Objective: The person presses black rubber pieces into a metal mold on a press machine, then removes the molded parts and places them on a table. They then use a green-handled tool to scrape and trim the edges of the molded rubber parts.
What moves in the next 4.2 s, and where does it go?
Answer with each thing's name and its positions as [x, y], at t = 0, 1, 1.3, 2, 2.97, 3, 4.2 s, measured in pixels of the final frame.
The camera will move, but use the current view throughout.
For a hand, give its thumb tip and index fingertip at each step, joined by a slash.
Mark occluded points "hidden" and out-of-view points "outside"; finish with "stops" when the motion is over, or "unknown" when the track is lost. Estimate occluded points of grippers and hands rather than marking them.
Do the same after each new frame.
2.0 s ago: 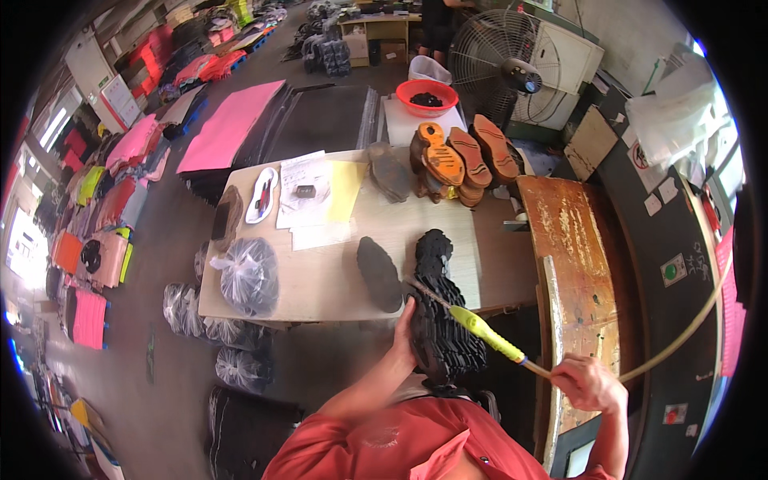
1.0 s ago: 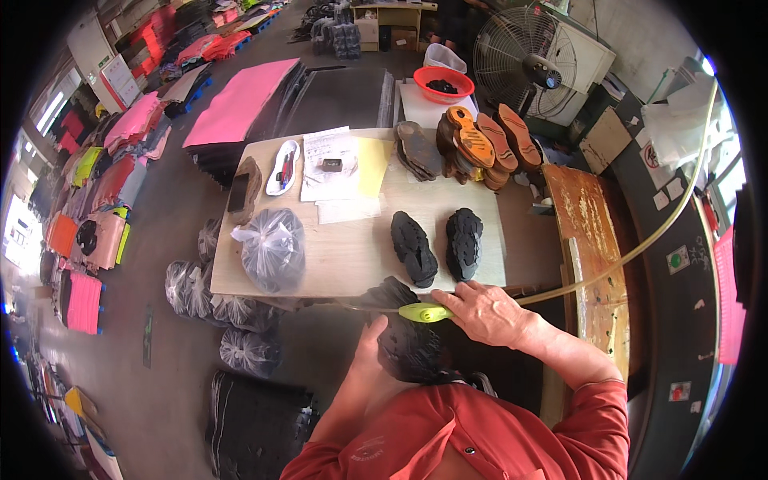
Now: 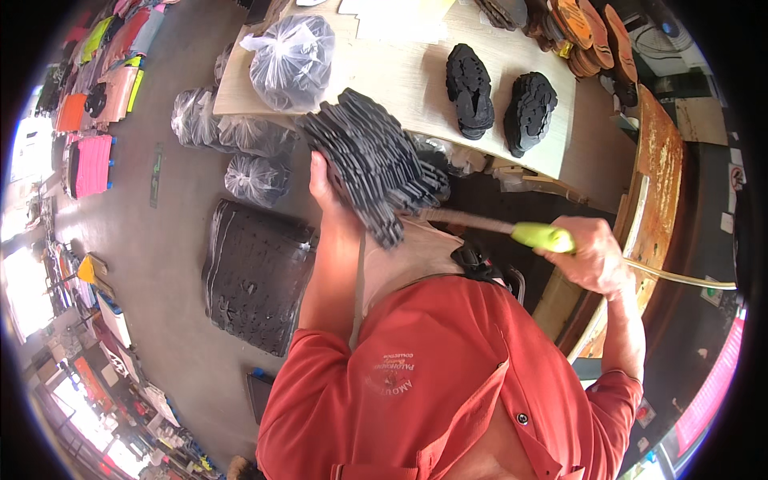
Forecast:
stack of black rubber sole pieces: [372, 162] [403, 239] [360, 184] [360, 164] [395, 202] [397, 210] [365, 175]
green-handled air blow gun: [540, 236] [553, 257] [558, 234] [556, 241] [572, 227] [580, 221] [552, 228]
left hand: [308, 154]/[343, 125] [377, 254]/[402, 193] [312, 159]/[351, 120] [343, 118]/[368, 91] [375, 212]/[406, 157] [386, 225]/[412, 163] [313, 183]/[355, 149]
right hand: [549, 239]/[557, 225] [549, 269]/[551, 252] [546, 245]/[548, 228] [530, 266]/[539, 253] [568, 244]/[564, 221] [570, 241]/[566, 217] [541, 238]/[546, 224]

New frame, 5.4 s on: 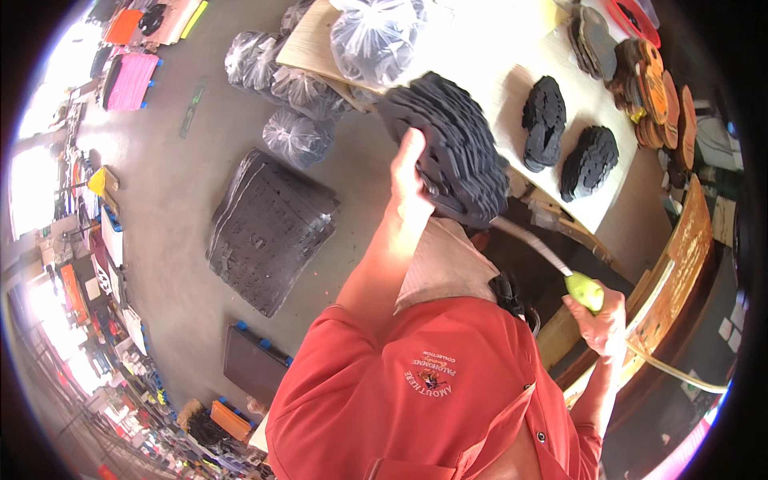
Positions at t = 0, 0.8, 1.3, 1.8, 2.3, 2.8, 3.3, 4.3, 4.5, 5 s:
stack of black rubber sole pieces: [449, 146] [483, 199] [475, 188] [426, 148] [429, 144] [404, 216] [384, 226] [414, 225] [371, 187] [410, 183]
green-handled air blow gun: [583, 290] [614, 280] [636, 292] [574, 307] [583, 284] [595, 200] [584, 167] [595, 220] [602, 234] [580, 264]
left hand: [412, 127]/[437, 113] [477, 248]/[491, 159] [433, 213]/[477, 137] [342, 126]/[416, 91] [388, 120]/[411, 112] [403, 236]/[410, 149] [394, 258]/[404, 164] [398, 227]/[402, 186] [304, 193]/[336, 153] [335, 183]/[386, 135]
right hand: [571, 295]/[579, 285] [603, 294]/[608, 273] [610, 299]/[619, 285] [563, 311]/[573, 302] [566, 290]/[576, 283] [578, 237]/[582, 216] [572, 203]/[570, 179] [578, 260]/[580, 244] [574, 271]/[578, 252] [564, 288]/[567, 267]

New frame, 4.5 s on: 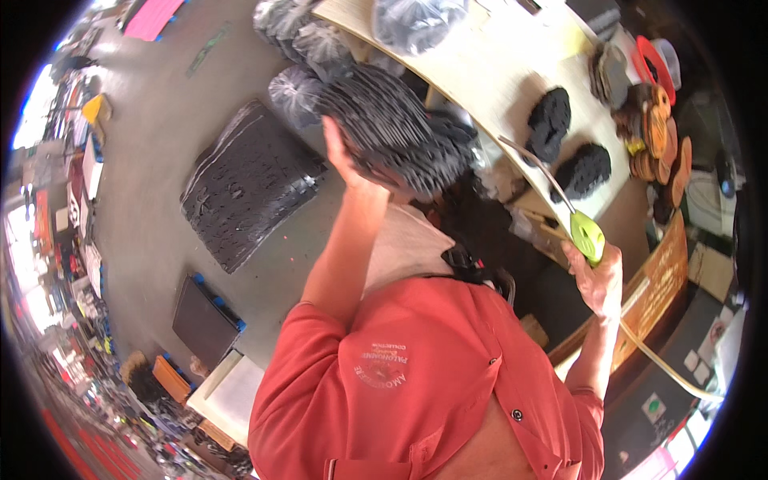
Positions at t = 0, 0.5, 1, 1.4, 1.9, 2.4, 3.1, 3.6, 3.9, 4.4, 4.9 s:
stack of black rubber sole pieces: [390, 130] [426, 137] [420, 148] [409, 166] [425, 182] [439, 194] [466, 111] [492, 67] [488, 66] [480, 67] [486, 74]
green-handled air blow gun: [586, 235] [558, 259] [549, 267] [557, 262] [559, 263] [589, 254] [597, 283] stops
left hand: [325, 118]/[364, 91] [360, 115]/[414, 90] [348, 118]/[432, 93] [350, 132]/[432, 114] [367, 149]/[444, 146] [380, 162]/[438, 151] [444, 86]/[461, 99] [486, 65]/[484, 59] [474, 76]/[462, 45] [463, 92]/[465, 34] [470, 98]/[480, 47]
right hand: [560, 254]/[565, 239] [549, 268]/[554, 250] [548, 273]/[551, 257] [550, 266]/[553, 252] [554, 272]/[558, 251] [575, 263]/[579, 242] [514, 176]/[553, 136] [491, 104]/[514, 77] [514, 99]/[511, 55] [509, 100]/[500, 59] [509, 96]/[500, 57]

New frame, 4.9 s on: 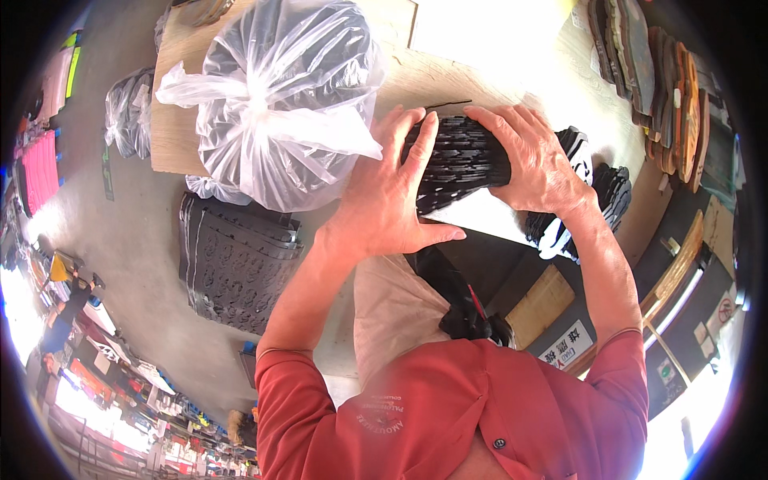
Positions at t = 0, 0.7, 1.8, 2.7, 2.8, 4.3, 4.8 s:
stack of black rubber sole pieces: [456, 158] [473, 143] [469, 146] [457, 146] [453, 148] [482, 155] [474, 152]
left hand: [443, 214]/[432, 114] [441, 189]/[437, 103] [439, 190]/[450, 100] [440, 184]/[458, 101] [441, 183]/[458, 99] [476, 152]/[440, 109] [474, 167]/[438, 123]
right hand: [497, 171]/[470, 110] [497, 181]/[504, 87] [463, 194]/[503, 90] [454, 189]/[480, 107] [457, 186]/[475, 102] [501, 168]/[524, 137] [499, 172]/[507, 150]

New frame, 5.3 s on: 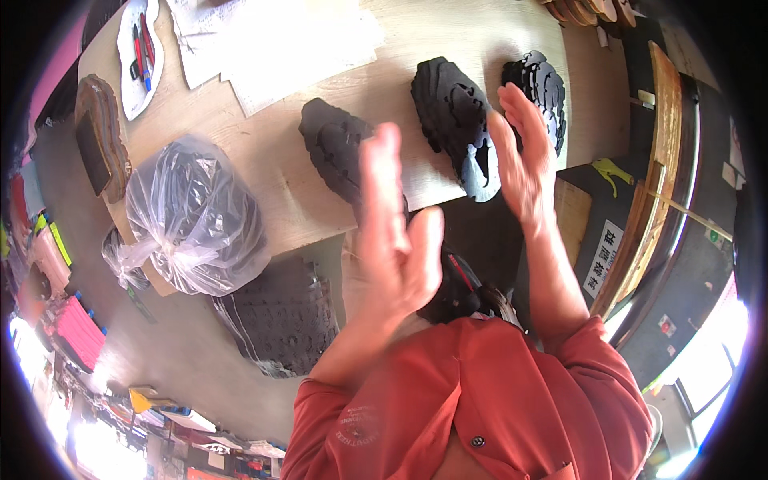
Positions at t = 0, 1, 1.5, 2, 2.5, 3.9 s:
green-handled air blow gun: [610, 172] [610, 172] [610, 172] [610, 172] [610, 172] [567, 356]
stack of black rubber sole pieces: [456, 124] [441, 142] [468, 154] [498, 232] [476, 244] [358, 369]
left hand: [415, 205]/[362, 146] [409, 132]/[407, 116] [447, 165]/[451, 142] [462, 231]/[486, 205] [452, 260]/[459, 215] [315, 406]/[309, 355]
right hand: [478, 124]/[496, 95] [439, 145]/[464, 115] [465, 171]/[495, 131] [572, 211]/[554, 128] [583, 179]/[579, 150] [557, 342]/[565, 328]

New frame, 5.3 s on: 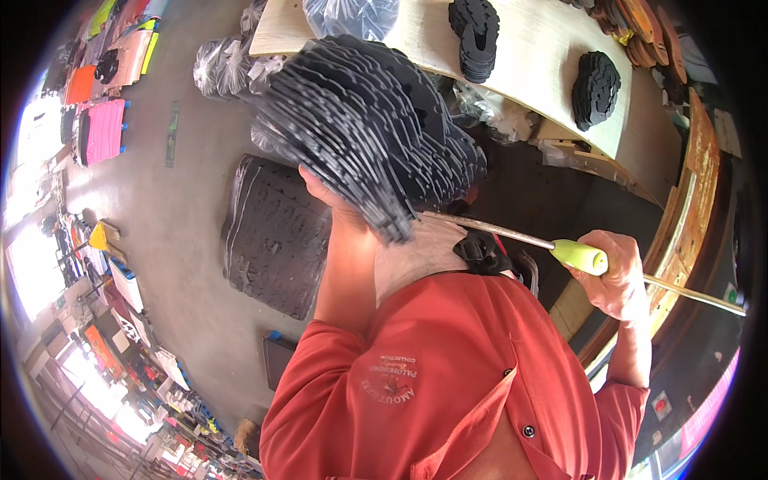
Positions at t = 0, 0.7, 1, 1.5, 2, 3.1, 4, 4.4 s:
green-handled air blow gun: [578, 256] [623, 222] [595, 258] [602, 228] [587, 250] [572, 258] [638, 213] [591, 226]
stack of black rubber sole pieces: [366, 130] [369, 148] [367, 150] [375, 134] [369, 137] [359, 114] [389, 152] [432, 242]
left hand: [300, 143]/[342, 98] [345, 144]/[392, 119] [347, 146]/[398, 116] [336, 137]/[380, 101] [333, 130]/[369, 90] [277, 138]/[337, 68] [371, 210]/[401, 130] [407, 283]/[435, 199]
right hand: [574, 254]/[584, 237] [587, 241]/[595, 225] [577, 259]/[592, 230] [578, 248]/[586, 231] [579, 241]/[590, 228] [571, 254]/[579, 238] [613, 223]/[621, 197] [599, 247]/[599, 219]

